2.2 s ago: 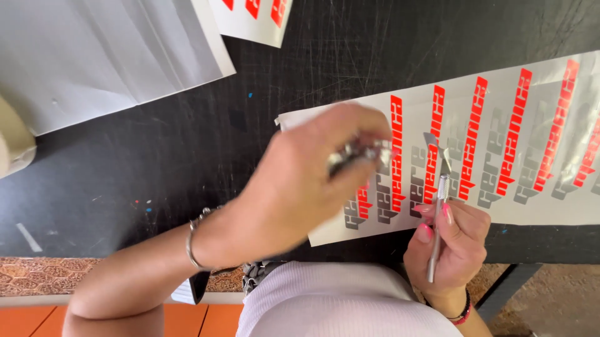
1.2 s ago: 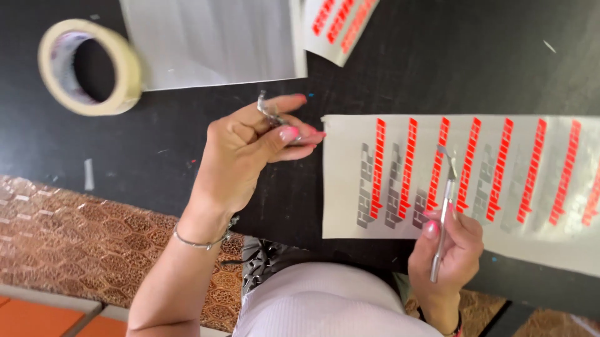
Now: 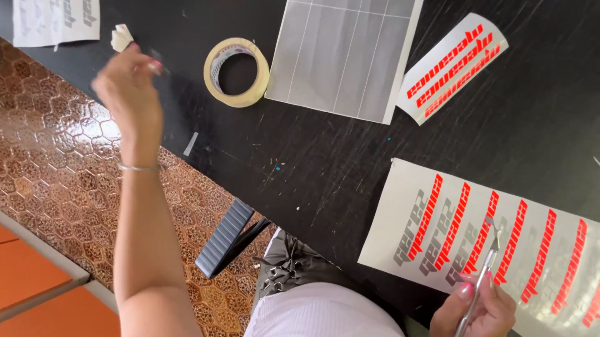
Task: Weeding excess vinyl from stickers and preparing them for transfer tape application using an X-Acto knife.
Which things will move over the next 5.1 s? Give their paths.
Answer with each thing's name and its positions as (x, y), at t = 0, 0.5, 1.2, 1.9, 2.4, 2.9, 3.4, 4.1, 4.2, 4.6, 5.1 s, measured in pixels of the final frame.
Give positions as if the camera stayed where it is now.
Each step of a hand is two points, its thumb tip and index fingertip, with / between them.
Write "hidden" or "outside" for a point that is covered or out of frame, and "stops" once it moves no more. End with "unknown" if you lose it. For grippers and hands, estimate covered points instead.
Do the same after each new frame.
X-Acto knife: (481, 281) (482, 283) (477, 294) (478, 298) (475, 291) (494, 307) (511, 309) (496, 301) (496, 301) (488, 292) (482, 290)
crumpled gray vinyl scrap: (156, 67) (163, 49) (163, 49) hidden hidden hidden hidden hidden hidden hidden hidden
small gray vinyl letter: (491, 223) (492, 219) (485, 231) (500, 237) (496, 239) (503, 224) (490, 220) (485, 218) stops
left hand: (146, 61)/(155, 62) (181, 76)/(186, 80) (384, 146)/(372, 141) (513, 227)/(497, 233) (510, 232)/(497, 236) (501, 217)/(495, 224) (483, 211)/(486, 219) (480, 210)/(474, 220) (479, 210)/(472, 219) (481, 209)/(474, 218) (474, 209)/(468, 216)
right hand: (472, 286)/(488, 281) (471, 287)/(491, 284) (465, 297)/(482, 292) (463, 301)/(481, 290) (463, 292)/(474, 286) (484, 299)/(493, 297) (514, 308)/(516, 303) (500, 297)/(496, 296) (500, 296)/(495, 295) (492, 289)/(488, 286) (485, 286)/(482, 284)

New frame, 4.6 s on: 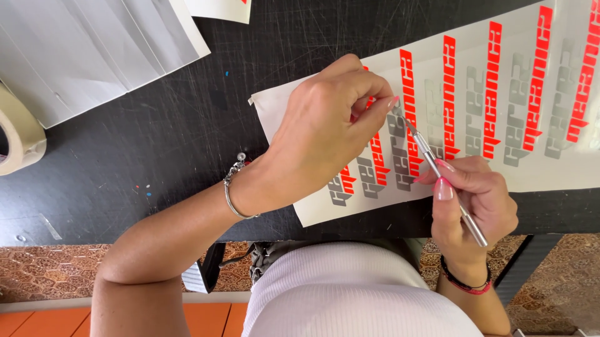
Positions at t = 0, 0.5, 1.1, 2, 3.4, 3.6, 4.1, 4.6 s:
X-Acto knife: (444, 182) (438, 182) (433, 182) (431, 182) (428, 182) (428, 182) (462, 182) (459, 180)
left hand: (386, 100)/(384, 117) (380, 101)/(377, 116) (381, 98)/(375, 116) (376, 98)/(371, 114) (374, 97)/(375, 102) (375, 95)/(376, 90) (399, 161)/(399, 124) (397, 161)/(394, 114)
right hand: (446, 179)/(443, 173) (439, 177)/(436, 172) (434, 179)/(434, 174) (433, 179)/(435, 175) (430, 180)/(431, 176) (431, 180)/(433, 176) (467, 180)/(467, 175) (463, 178)/(464, 172)

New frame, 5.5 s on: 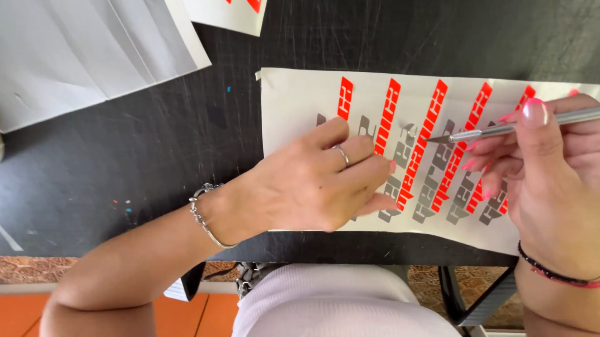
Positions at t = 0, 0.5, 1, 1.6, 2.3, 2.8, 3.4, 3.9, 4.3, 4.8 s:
X-Acto knife: (516, 126) (499, 125) (499, 131) (498, 131) (509, 199) (464, 197) (539, 164) (538, 129) (532, 138) (502, 186)
left hand: (399, 196)/(379, 167) (400, 193)/(382, 159) (393, 182)/(381, 159) (384, 169)/(376, 159) (379, 149)/(388, 126) (372, 150)/(388, 120) (377, 146)/(392, 118) (409, 190)/(402, 124) (406, 186)/(419, 119) (389, 160)/(394, 135)
right hand: (535, 102)/(514, 122) (524, 103)/(493, 122) (534, 108)/(499, 128) (528, 109)/(499, 128) (490, 181)/(494, 173) (448, 174)/(467, 186) (531, 158)/(512, 146) (554, 121)/(532, 123) (521, 149)/(525, 136) (456, 160)/(452, 166)

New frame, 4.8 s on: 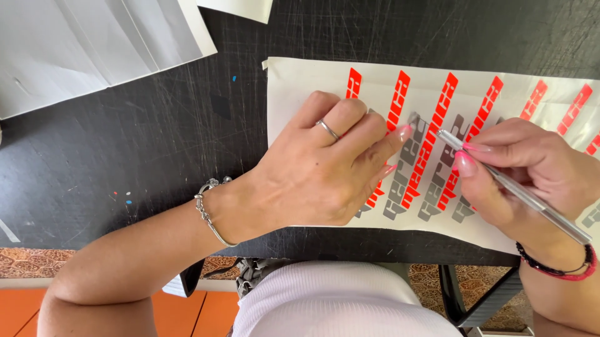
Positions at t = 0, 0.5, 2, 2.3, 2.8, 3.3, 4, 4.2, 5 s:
X-Acto knife: (506, 183) (491, 207) (449, 201) (452, 207) (450, 200) (457, 207) (449, 200) (449, 200) (455, 204)
left hand: (393, 154)/(398, 129) (371, 145)/(392, 109) (385, 157)/(399, 126) (375, 150)/(398, 115) (378, 153)/(401, 122) (386, 161)/(399, 136) (368, 146)/(378, 116) (376, 150)/(400, 123) (390, 153)/(405, 108)
right hand: (460, 156)/(456, 162) (459, 180)/(474, 190) (427, 174)/(439, 178) (429, 177)/(441, 183) (428, 173)/(438, 178) (430, 185)/(444, 185) (427, 174)/(436, 176) (428, 173)/(436, 176) (430, 177)/(442, 178)

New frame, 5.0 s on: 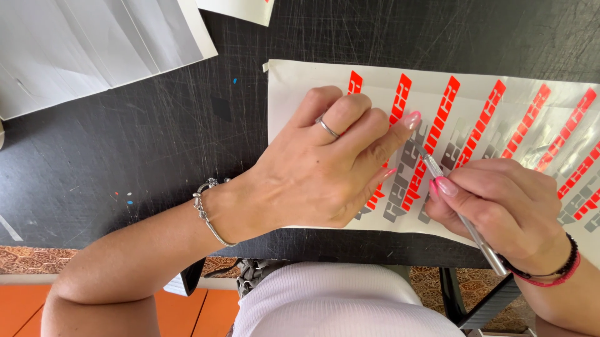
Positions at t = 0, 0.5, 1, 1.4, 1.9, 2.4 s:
X-Acto knife: (460, 210) (466, 209) (487, 195) (483, 192) stops
left hand: (396, 159)/(412, 114) (409, 177)/(418, 111) (367, 130)/(400, 89) (365, 122)/(397, 91) (367, 127)/(395, 103) (389, 148)/(417, 107)
right hand: (435, 181)/(447, 183) (438, 182)/(452, 184) (457, 170)/(449, 170) (457, 158)/(470, 169) (456, 155)/(466, 166) (455, 158)/(466, 165)

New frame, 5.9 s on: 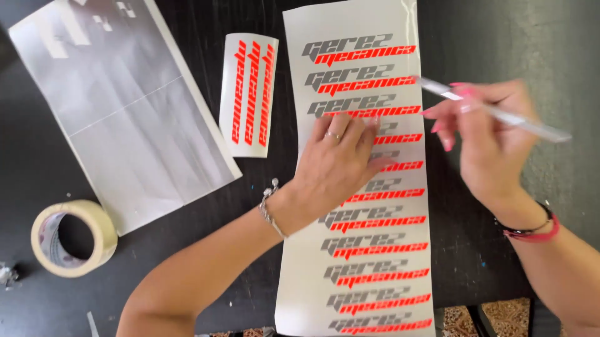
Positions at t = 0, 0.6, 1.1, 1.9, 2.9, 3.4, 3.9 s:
X-Acto knife: (487, 109) (455, 144) (435, 152) (402, 165) stops
left hand: (394, 162)/(371, 126) (389, 149)/(374, 116) (384, 141)/(371, 119) (370, 137)/(361, 106) (363, 115)/(364, 94) (360, 114)/(372, 102) (364, 118)/(374, 99)
right hand: (466, 98)/(467, 97) (431, 133)/(435, 125) (525, 204)/(503, 210) (395, 159)/(399, 154) (394, 165)/(397, 157) (394, 161)/(396, 153) (396, 160)/(395, 154)

